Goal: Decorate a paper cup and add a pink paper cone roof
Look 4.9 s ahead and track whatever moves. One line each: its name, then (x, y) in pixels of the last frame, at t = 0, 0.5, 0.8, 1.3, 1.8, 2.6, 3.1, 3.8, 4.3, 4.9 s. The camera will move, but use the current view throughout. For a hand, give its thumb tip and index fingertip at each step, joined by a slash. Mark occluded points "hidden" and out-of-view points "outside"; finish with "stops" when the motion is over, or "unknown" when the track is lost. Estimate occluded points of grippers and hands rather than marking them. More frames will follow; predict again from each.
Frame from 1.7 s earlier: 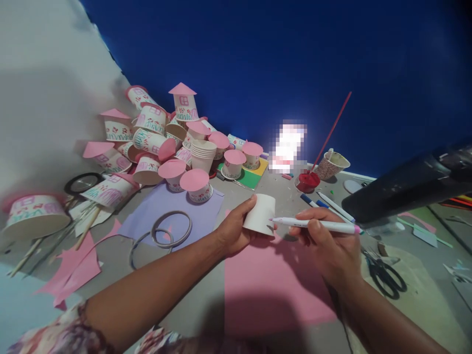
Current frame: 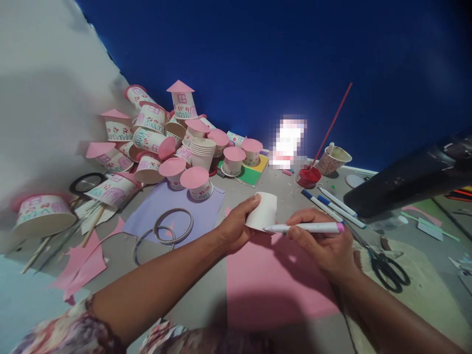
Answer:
white marker with pink end: (305, 228) (307, 224) (306, 228) (307, 227) (308, 229) (308, 231) (312, 228) stops
right hand: (288, 225)/(287, 228) (289, 222)/(287, 225) (287, 225)/(286, 227) (290, 224)/(289, 226) (292, 225)/(290, 225) (291, 225)/(289, 227) (294, 224)/(291, 223) (296, 224)/(293, 223) (296, 222)/(294, 221) (298, 223)/(294, 225)

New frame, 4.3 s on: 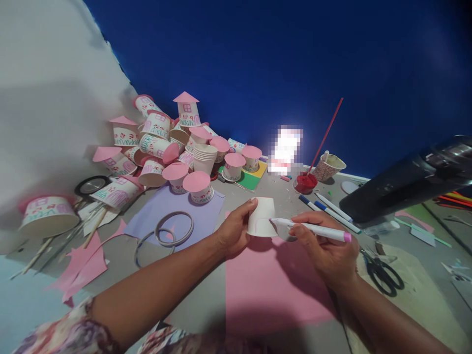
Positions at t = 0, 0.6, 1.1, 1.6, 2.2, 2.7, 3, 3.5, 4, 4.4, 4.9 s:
white marker with pink end: (311, 228) (311, 230) (310, 236) (311, 230) (311, 231) (310, 231) (308, 233) (307, 234) (309, 237) (308, 239) (316, 233)
left hand: (258, 198)/(267, 200) (259, 199)/(267, 201) (259, 198)/(267, 201) (260, 200)/(268, 201) (261, 201)/(268, 202) (262, 201)/(267, 202) (265, 203)/(268, 203) stops
right hand: (293, 224)/(291, 223) (294, 225)/(291, 227) (294, 230)/(292, 238) (295, 225)/(291, 228) (293, 224)/(291, 228) (293, 226)/(291, 229) (293, 227)/(289, 229) (292, 229)/(286, 231) (293, 231)/(286, 234) (292, 232)/(286, 238) (299, 225)/(295, 230)

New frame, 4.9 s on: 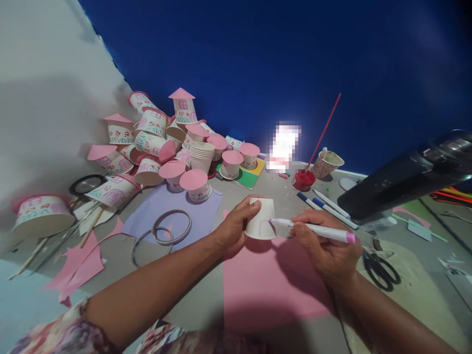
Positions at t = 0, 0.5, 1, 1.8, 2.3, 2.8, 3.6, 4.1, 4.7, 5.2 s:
white marker with pink end: (313, 229) (312, 229) (312, 229) (314, 231) (312, 232) (305, 237) (311, 235) (310, 235) (310, 233) (306, 241)
right hand: (296, 222)/(292, 227) (296, 222)/(292, 230) (297, 221)/(293, 230) (298, 222)/(295, 232) (295, 226)/(291, 233) (288, 231)/(283, 239) (294, 228)/(291, 237) (293, 227)/(291, 237) (293, 228)/(291, 238) (289, 232)/(285, 241)

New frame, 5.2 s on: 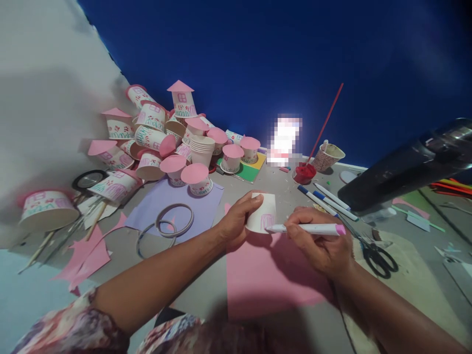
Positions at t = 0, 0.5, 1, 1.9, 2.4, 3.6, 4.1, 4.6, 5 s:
white paper cup: (261, 213) (261, 213) (261, 210) (261, 206) (263, 206) (265, 205) (266, 209) stops
white marker with pink end: (306, 229) (306, 225) (322, 207) (317, 197) (297, 192) (334, 166) (334, 185) (335, 172) (312, 178)
left hand: (266, 196)/(267, 198) (267, 196)/(267, 198) (262, 191)/(267, 194) (258, 189)/(266, 193) (262, 189)/(268, 194) (268, 221)/(257, 189) (267, 223)/(258, 192) (270, 221)/(261, 194) (271, 222)/(259, 193)
right hand: (289, 221)/(286, 230) (291, 220)/(289, 230) (308, 202)/(300, 206) (309, 189)/(304, 197) (276, 219)/(286, 183) (340, 159)/(318, 163) (344, 177)/(320, 180) (342, 167)/(315, 170) (325, 169)/(298, 173)

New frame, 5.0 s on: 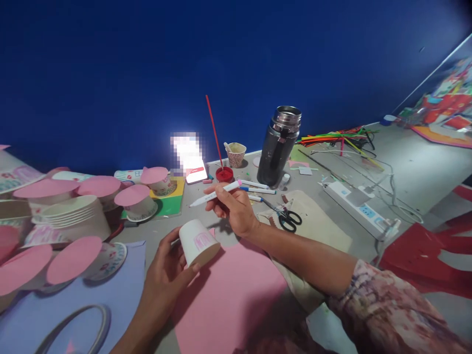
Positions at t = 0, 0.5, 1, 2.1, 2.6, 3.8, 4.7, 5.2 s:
white paper cup: (199, 245) (194, 240) (184, 235) (193, 241) (181, 235) (182, 235) (188, 239) (183, 235)
white marker with pink end: (216, 194) (223, 192) (221, 201) (203, 225) (213, 201) (214, 219) stops
left hand: (203, 255)/(186, 229) (196, 258)/(182, 226) (189, 258)/(170, 222) (190, 271)/(176, 221) (184, 256)/(164, 226) (184, 256)/(166, 227) (192, 262)/(177, 223) (191, 254)/(166, 223)
right hand: (219, 184)/(207, 193) (225, 178)/(221, 188) (220, 197)/(222, 199) (208, 258)/(193, 218) (216, 209)/(211, 201) (218, 224)/(213, 221) (213, 249)/(196, 215) (226, 225)/(228, 214)

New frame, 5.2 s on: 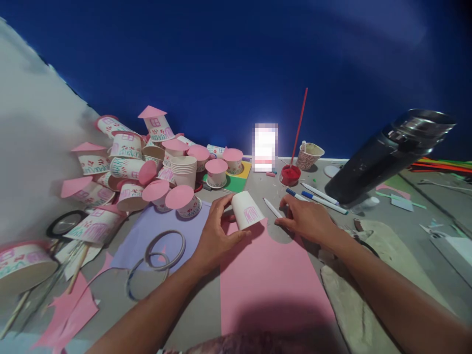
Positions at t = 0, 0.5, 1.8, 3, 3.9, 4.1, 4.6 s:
left hand: (250, 230)/(237, 195) (254, 226)/(238, 195) (250, 221)/(233, 194) (250, 231)/(240, 196) (244, 223)/(230, 192) (244, 221)/(229, 194) (245, 226)/(237, 197)
right hand: (278, 219)/(283, 210) (279, 217)/(281, 211) (301, 167)/(306, 175) (290, 179)/(286, 168) (289, 192)/(288, 196) (312, 194)/(311, 200) (312, 206)/(314, 209)

